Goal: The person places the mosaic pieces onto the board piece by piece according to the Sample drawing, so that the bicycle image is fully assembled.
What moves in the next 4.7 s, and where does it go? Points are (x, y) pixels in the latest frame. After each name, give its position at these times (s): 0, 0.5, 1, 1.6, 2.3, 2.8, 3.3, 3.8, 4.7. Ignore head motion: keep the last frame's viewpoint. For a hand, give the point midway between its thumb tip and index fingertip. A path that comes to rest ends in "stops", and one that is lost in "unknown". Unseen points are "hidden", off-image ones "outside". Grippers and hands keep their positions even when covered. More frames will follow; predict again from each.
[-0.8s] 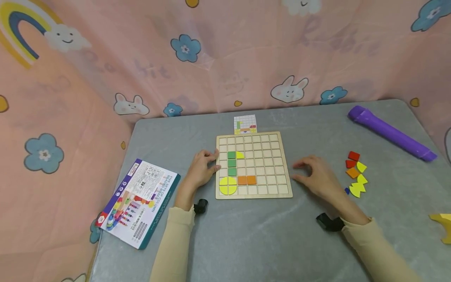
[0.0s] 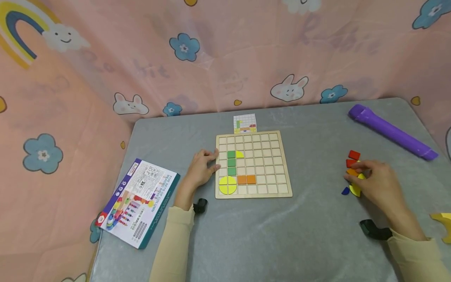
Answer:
orange square tile: (352, 172) (354, 171) (326, 170) (270, 178) (261, 179) stops
blue semicircle tile: (345, 191) (345, 191) (345, 191) (345, 191) (345, 191) (345, 191) (345, 190) (341, 190) (267, 182)
right hand: (353, 173) (358, 172) (328, 171) (275, 178) (271, 180) (318, 176) (349, 190) (346, 191) (272, 185)

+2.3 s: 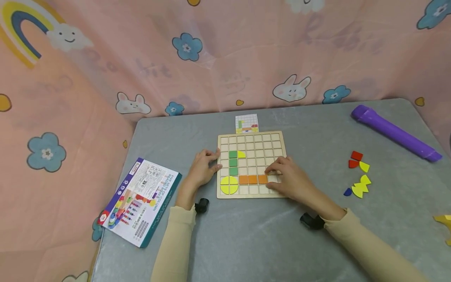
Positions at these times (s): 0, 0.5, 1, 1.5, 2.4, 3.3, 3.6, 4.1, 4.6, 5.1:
blue semicircle tile: (348, 192) (348, 192) (348, 192) (343, 191) (268, 183) (253, 187) stops
yellow quarter-circle tile: (357, 193) (357, 193) (357, 193) (357, 193) (357, 193) (357, 193) (357, 193) (357, 193) (356, 187) (342, 180)
right hand: (273, 180) (320, 177) (352, 191) (348, 193) (274, 186) (261, 187) (286, 183) (343, 178) (355, 187) (341, 180)

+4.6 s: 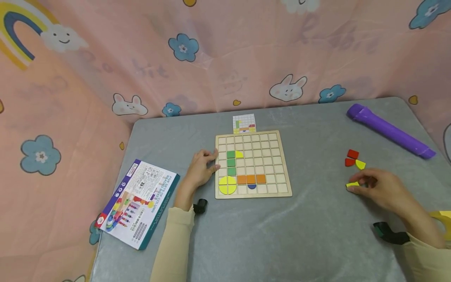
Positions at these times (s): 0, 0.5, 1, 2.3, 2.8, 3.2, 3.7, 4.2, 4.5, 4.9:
yellow quarter-circle tile: (352, 185) (339, 178) (309, 171) (271, 179) stops
yellow quarter-circle tile: (357, 185) (357, 185) (357, 185) (357, 185) (356, 186) (355, 186) (347, 183) (316, 177) (301, 180) (287, 176)
yellow quarter-circle tile: (362, 178) (362, 178) (362, 178) (362, 178) (367, 182) (371, 184) stops
right hand: (352, 185) (338, 179) (310, 174) (285, 176) (341, 177) (361, 184) (351, 183) (318, 180) (304, 180) (289, 177)

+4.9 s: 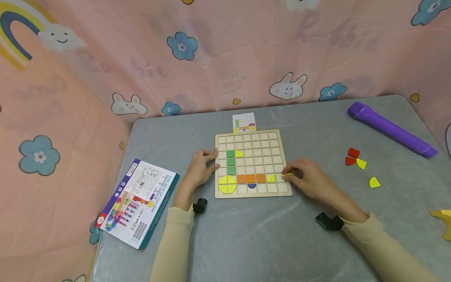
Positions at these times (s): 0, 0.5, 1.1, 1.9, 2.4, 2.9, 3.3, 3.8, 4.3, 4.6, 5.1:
yellow quarter-circle tile: (374, 183) (374, 183) (374, 183) (375, 182) (376, 182) (369, 178) (330, 169) (287, 175) (272, 185) stops
right hand: (289, 177) (285, 175) (290, 173) (345, 175) (371, 178) (368, 177) (326, 169) (290, 177) (278, 186) (277, 186) (286, 178)

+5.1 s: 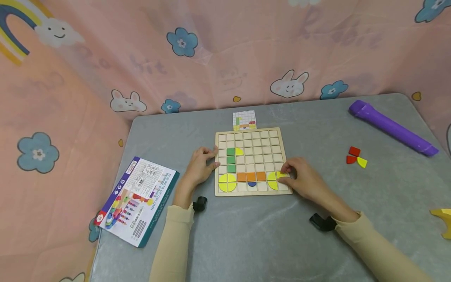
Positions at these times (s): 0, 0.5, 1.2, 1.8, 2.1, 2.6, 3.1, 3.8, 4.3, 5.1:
yellow quarter-circle tile: (362, 162) (362, 162) (362, 161) (342, 161) (318, 166) (287, 182) (281, 185) stops
right hand: (286, 176) (335, 163) (367, 162) (348, 159) (320, 163) (293, 179) (286, 183) (290, 179) (325, 163) (361, 150)

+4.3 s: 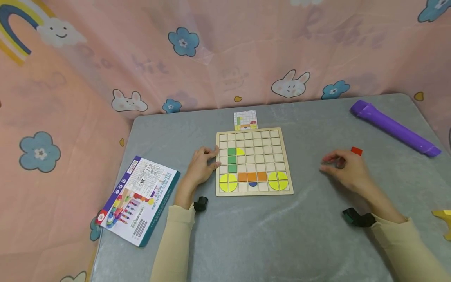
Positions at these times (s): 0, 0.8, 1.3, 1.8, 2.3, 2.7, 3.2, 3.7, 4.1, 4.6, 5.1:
red square tile: (357, 151) (355, 151) (355, 152) (325, 149) (288, 159) (280, 165) stops
red quarter-circle tile: (352, 160) (352, 160) (352, 160) (352, 160) (352, 160) (352, 160) (352, 160) (353, 161) (355, 161) (343, 159) (302, 162)
right hand: (326, 163) (363, 151) (363, 152) (334, 147) (297, 157) (288, 162) (292, 162) (329, 159) (351, 160) (340, 159) (305, 158)

